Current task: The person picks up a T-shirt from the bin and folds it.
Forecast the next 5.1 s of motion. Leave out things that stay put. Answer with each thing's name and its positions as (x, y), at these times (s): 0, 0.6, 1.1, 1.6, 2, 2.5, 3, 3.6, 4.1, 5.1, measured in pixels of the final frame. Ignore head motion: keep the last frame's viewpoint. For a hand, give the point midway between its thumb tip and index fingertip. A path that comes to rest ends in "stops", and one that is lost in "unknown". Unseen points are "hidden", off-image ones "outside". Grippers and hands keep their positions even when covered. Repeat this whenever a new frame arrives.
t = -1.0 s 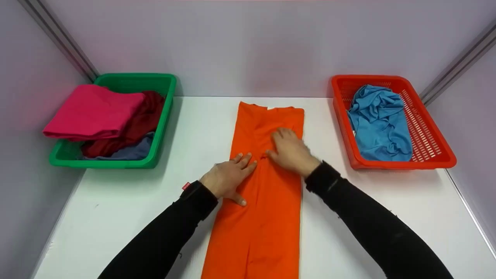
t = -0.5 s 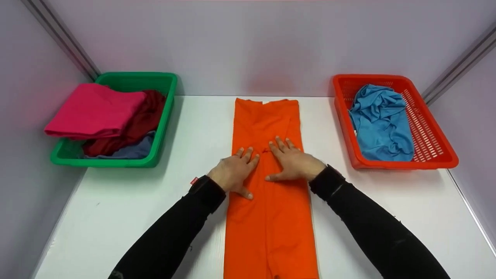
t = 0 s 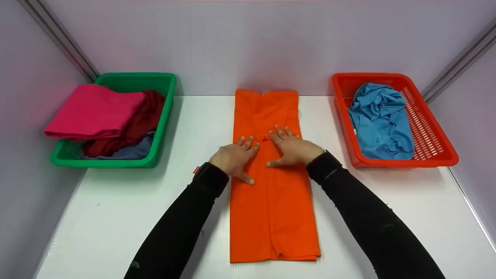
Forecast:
orange T-shirt: (270, 175) (271, 175) (271, 175) (271, 175) (270, 166) (270, 161) (271, 159) (269, 157) (269, 157) (267, 138)
left hand: (255, 164) (249, 182) (234, 200) (250, 224) (248, 200) (242, 187) (245, 152) (236, 143) (249, 186) (238, 164)
right hand: (267, 148) (282, 176) (305, 196) (287, 220) (293, 191) (299, 180) (295, 150) (296, 141) (285, 189) (299, 160)

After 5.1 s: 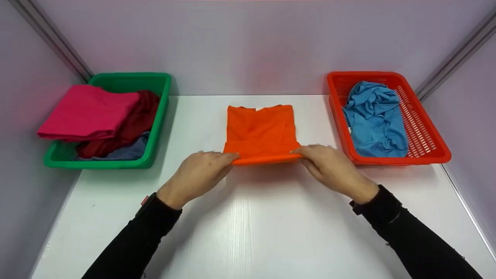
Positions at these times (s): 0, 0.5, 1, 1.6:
orange T-shirt: (262, 137) (267, 164) (264, 155) (262, 155)
left hand: (233, 164) (236, 149) (233, 125) (255, 160)
right hand: (294, 159) (295, 149) (286, 123) (261, 162)

